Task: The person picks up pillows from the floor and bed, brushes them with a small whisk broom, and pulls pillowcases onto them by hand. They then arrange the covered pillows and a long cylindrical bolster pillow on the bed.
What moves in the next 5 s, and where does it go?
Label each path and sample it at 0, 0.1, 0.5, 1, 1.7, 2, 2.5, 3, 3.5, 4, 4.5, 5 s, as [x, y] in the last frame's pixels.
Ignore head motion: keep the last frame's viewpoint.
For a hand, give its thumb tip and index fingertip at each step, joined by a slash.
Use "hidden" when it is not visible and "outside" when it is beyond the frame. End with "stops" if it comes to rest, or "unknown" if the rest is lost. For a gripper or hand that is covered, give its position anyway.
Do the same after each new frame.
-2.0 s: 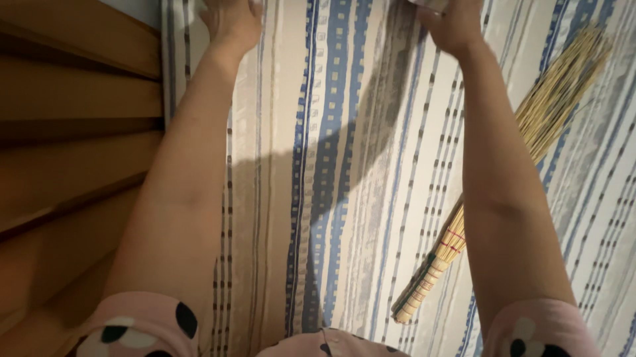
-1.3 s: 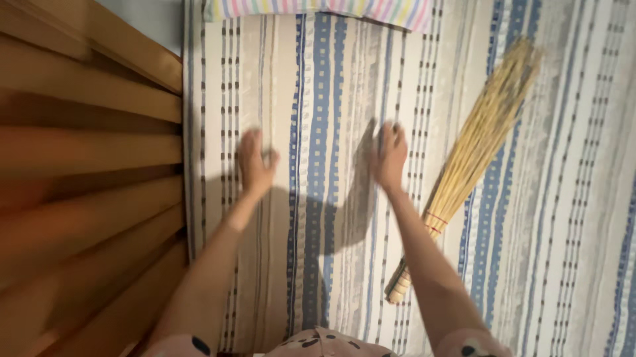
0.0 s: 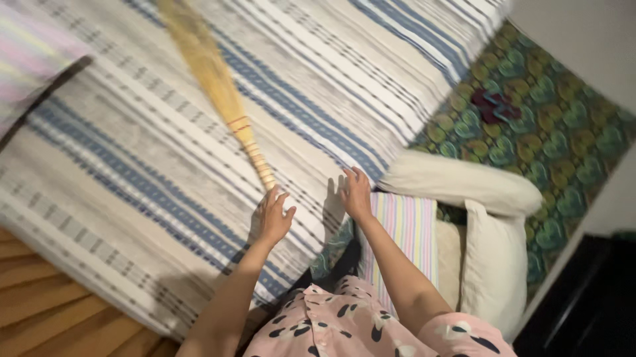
pastel striped pillow: [399, 243] [399, 243] [399, 243] [399, 243] [399, 243] [402, 240] [391, 255] [448, 258] [572, 292] [582, 242] [502, 91] [387, 38]
left hand: [294, 208]/[287, 194] [310, 211]/[305, 197] [379, 216]/[378, 200] [412, 216]/[413, 203] [406, 204]/[407, 194] [400, 207]/[400, 198] [396, 235]/[396, 226] [433, 229]/[434, 206] [519, 246]/[524, 198] [482, 139]/[460, 134] [344, 73]/[331, 89] [279, 161]/[259, 159]
right hand: [342, 192]/[346, 169] [360, 193]/[364, 173] [428, 218]/[438, 202] [441, 250]/[451, 244] [421, 245]/[431, 245] [408, 239]/[426, 245] [381, 259]/[386, 264] [423, 281]/[431, 288] [520, 278]/[531, 280] [560, 197]/[571, 195] [459, 63]/[485, 56] [362, 93]/[369, 62]

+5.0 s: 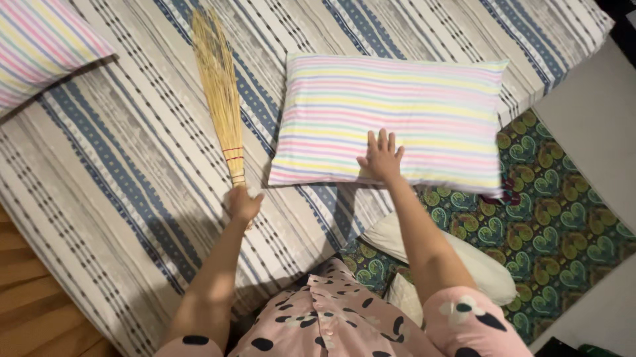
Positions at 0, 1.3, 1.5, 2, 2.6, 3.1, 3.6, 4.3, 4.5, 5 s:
straw whisk broom: [225, 114] [425, 129] [438, 152] [520, 149] [516, 208] [620, 211] [563, 247] [492, 235] [512, 272] [495, 202]
pastel striped pillow: [388, 121] [386, 125] [384, 124] [403, 138] [395, 144] [389, 145] stops
left hand: [264, 195]/[245, 188] [295, 180]/[278, 168] [293, 172]/[287, 169] [339, 174]/[336, 171] [325, 211]/[321, 206] [308, 220]/[301, 220] [304, 219]/[299, 221] [315, 217]/[307, 212] [311, 231]/[303, 230] [316, 222]/[317, 220]
right hand: [356, 157]/[371, 131] [388, 211]/[404, 203] [406, 248]/[428, 233] [463, 218]/[506, 211] [487, 264]/[500, 263] [515, 255]/[550, 257] [517, 263]/[525, 269] [453, 267]/[457, 270] [465, 283]/[452, 291] [416, 257]/[428, 250]

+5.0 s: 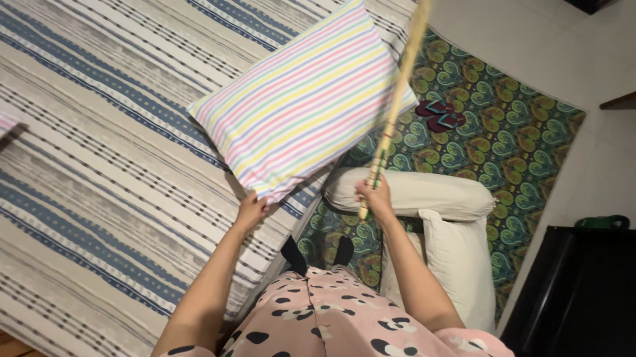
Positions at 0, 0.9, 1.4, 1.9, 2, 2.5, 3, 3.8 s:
straw whisk broom: [396, 107] [273, 36] outside outside outside [488, 70] outside [402, 95]
pastel striped pillow: [303, 107] [305, 70] [277, 2] [280, 46] [288, 51] [317, 66] [314, 83] [308, 86]
left hand: [267, 198]/[268, 197] [264, 112]/[258, 102] [230, 91]/[208, 80] [159, 24]/[126, 15] [164, 3]/outside [314, 73]/[287, 37] [310, 181]/[303, 154] [281, 182]/[268, 156]
right hand: [357, 187]/[366, 178] [275, 110]/[279, 100] outside outside outside [429, 90]/[426, 94] [437, 46]/[454, 39] [403, 169]/[418, 170]

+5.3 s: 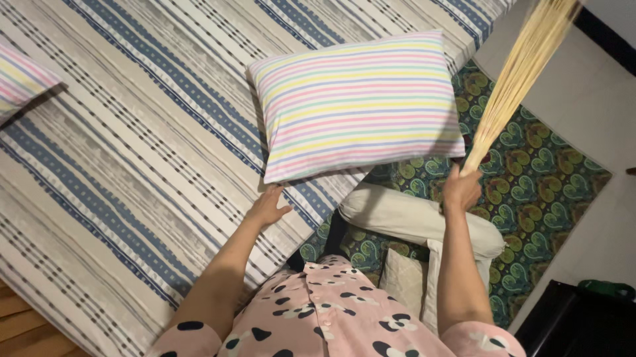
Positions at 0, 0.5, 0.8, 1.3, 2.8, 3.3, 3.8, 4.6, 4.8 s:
straw whisk broom: [512, 84] [316, 100] [407, 103] [515, 78] [510, 32] outside outside outside outside
pastel striped pillow: [358, 106] [358, 106] [358, 106] [358, 100] [360, 93] [368, 85] [370, 79] [364, 105] [366, 92]
left hand: [291, 207]/[282, 185] [290, 206]/[275, 185] [290, 211]/[275, 191] [302, 185]/[295, 160] [324, 142]/[313, 111] [352, 105]/[330, 67] [352, 108]/[331, 63] [347, 128]/[323, 94] [334, 148]/[309, 114]
right hand: [453, 166]/[468, 173] [347, 197]/[361, 191] [402, 199]/[417, 199] [435, 168]/[452, 171] [459, 135]/[475, 140] [457, 60]/[473, 60] [440, 68]/[444, 55] [445, 49]/[450, 66] [453, 19]/[452, 40]

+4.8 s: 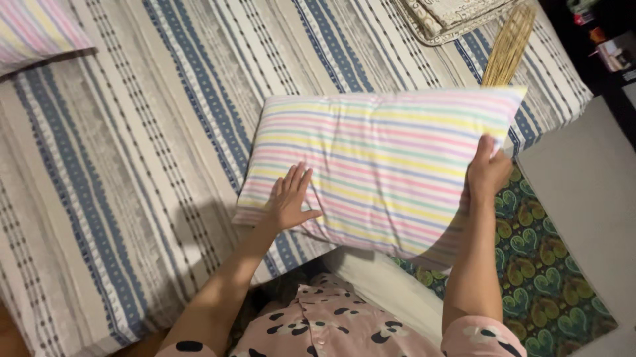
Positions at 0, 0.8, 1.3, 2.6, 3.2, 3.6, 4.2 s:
pastel striped pillow: [373, 171] [205, 244] [97, 254] outside outside [20, 83] [19, 109]
left hand: [320, 213]/[307, 171] [155, 306]/outside [75, 321]/outside outside outside outside [4, 186]/outside
right hand: [486, 137]/[480, 153] outside outside outside outside [118, 86]/[132, 84] [73, 157]/[104, 122]

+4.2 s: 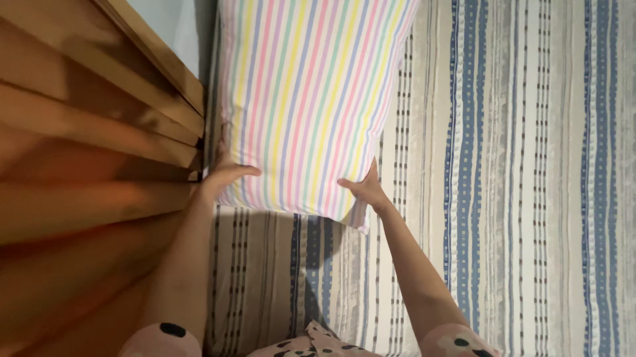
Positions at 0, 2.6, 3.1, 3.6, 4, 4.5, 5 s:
pastel striped pillow: [308, 104] [330, 16] [333, 12] [322, 25] stops
left hand: [261, 175]/[223, 135] [213, 24]/[220, 19] [221, 29]/[220, 29] [229, 20]/[214, 13] [278, 170]/[270, 155] [287, 247]/[283, 230] [310, 277]/[310, 260]

